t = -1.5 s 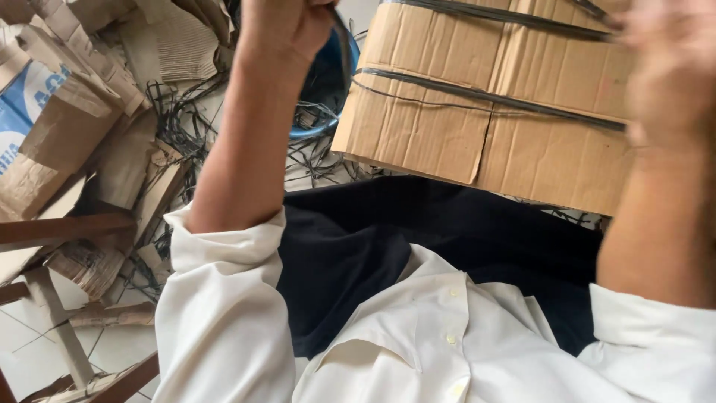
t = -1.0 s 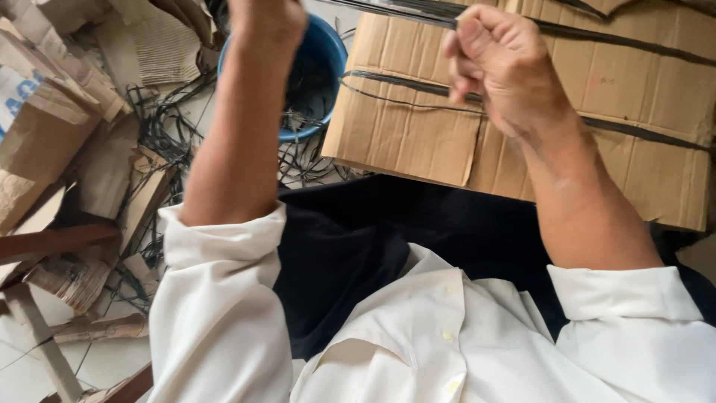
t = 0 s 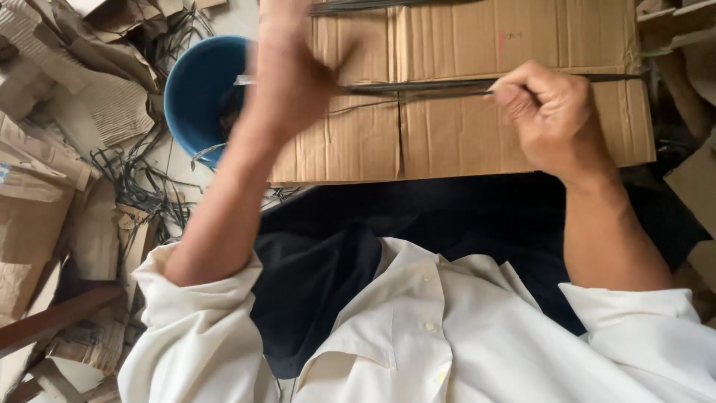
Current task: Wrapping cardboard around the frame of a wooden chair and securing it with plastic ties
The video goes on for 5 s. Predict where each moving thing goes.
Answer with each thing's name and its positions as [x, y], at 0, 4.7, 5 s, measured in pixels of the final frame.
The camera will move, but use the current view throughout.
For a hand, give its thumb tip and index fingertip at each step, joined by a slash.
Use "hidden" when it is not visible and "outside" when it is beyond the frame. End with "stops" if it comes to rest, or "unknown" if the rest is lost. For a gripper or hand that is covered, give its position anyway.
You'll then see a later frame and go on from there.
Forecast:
wooden chair wrapped in cardboard: [459, 56] [469, 6] [465, 4]
left hand: [359, 40]/outside [321, 24]/[309, 11] [321, 17]/[308, 1]

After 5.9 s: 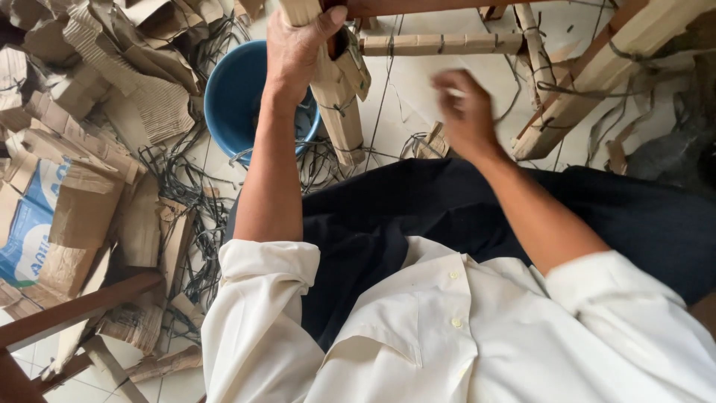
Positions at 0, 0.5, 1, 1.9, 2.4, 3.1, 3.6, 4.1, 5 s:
wooden chair wrapped in cardboard: [470, 17] [452, 12] [418, 7] outside outside outside outside outside outside
black plastic tie string: hidden [360, 41] [461, 50] [475, 92] [443, 86] [540, 87] [547, 91] [476, 80] [634, 91]
left hand: [339, 18]/[328, 3] [337, 26]/[324, 14] [338, 5]/outside [325, 7]/outside [573, 108]/[565, 66] [489, 83]/[482, 92] [534, 61]/[538, 59] [644, 64]/[602, 54] [612, 88]/[576, 55]
right hand: [445, 94]/[437, 76] [377, 42]/[379, 65] [595, 80]/[588, 86] [598, 83]/[597, 56] [600, 86]/[598, 57] [604, 80]/[603, 57] [599, 74]/[607, 45] [593, 88]/[594, 60] [620, 80]/[601, 77]

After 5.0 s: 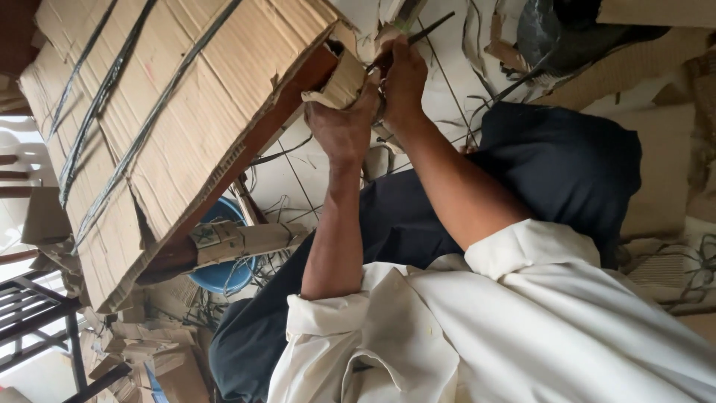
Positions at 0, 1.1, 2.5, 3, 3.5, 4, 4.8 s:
wooden chair wrapped in cardboard: [201, 112] [225, 147] [227, 136] stops
black plastic tie string: [420, 36] [401, 50] [227, 123] [187, 131] [173, 131] [188, 135] [188, 97]
left hand: [373, 78]/[329, 76] [399, 151]/[397, 150] [303, 62]/[301, 45] [233, 14]/[229, 5] outside [230, 36]/[230, 31] [124, 195]/[127, 198]
right hand: [401, 38]/[383, 51] [390, 56]/[379, 56] [363, 4]/[358, 21] outside outside outside outside

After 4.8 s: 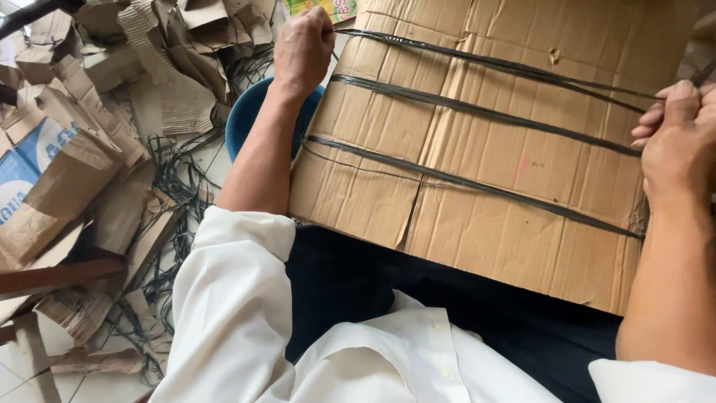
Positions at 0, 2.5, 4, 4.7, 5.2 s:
black plastic tie string: [492, 64] [539, 35] [527, 33] stops
left hand: [325, 29]/[324, 34] [668, 54]/[661, 65] [688, 44]/[651, 61] [698, 44]/[659, 62] [692, 39]/[671, 52]

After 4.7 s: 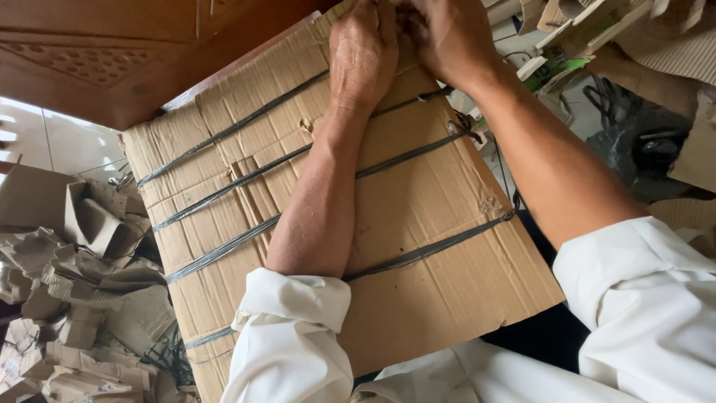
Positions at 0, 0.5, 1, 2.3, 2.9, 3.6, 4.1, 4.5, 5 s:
black plastic tie string: [257, 113] [257, 113] [253, 112] [243, 109] [243, 109] [241, 122] [250, 114] [248, 119] [254, 115]
left hand: [383, 1]/[377, 32] [377, 0]/[377, 18] [370, 3]/[364, 32] [360, 28]/[386, 27] [356, 8]/[354, 29] [354, 2]/[363, 33] [354, 28]/[375, 17] [409, 13]/[365, 35] [395, 17]/[402, 2]

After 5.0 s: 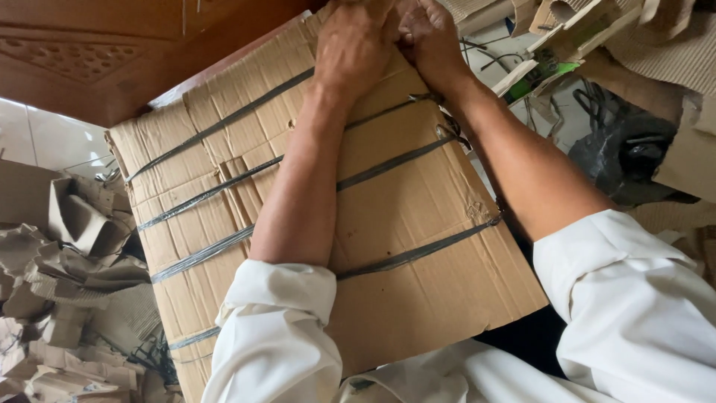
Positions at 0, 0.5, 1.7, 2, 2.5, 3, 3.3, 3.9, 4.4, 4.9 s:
left hand: [390, 16]/[397, 1] outside [391, 0]/[392, 28] [391, 11]/[395, 32] [402, 24]/[395, 41] [399, 9]/[391, 7] [391, 16]/[382, 23] [377, 30]/[399, 19] [381, 28]/[370, 39] [363, 30]/[363, 25]
right hand: [408, 10]/[401, 17] [400, 12]/[406, 25] [410, 37]/[420, 71] [428, 43]/[425, 64] outside/[433, 12] [422, 16]/[429, 23] [406, 32]/[411, 35] [406, 39]/[399, 38] [405, 37]/[399, 35] outside/[398, 13]

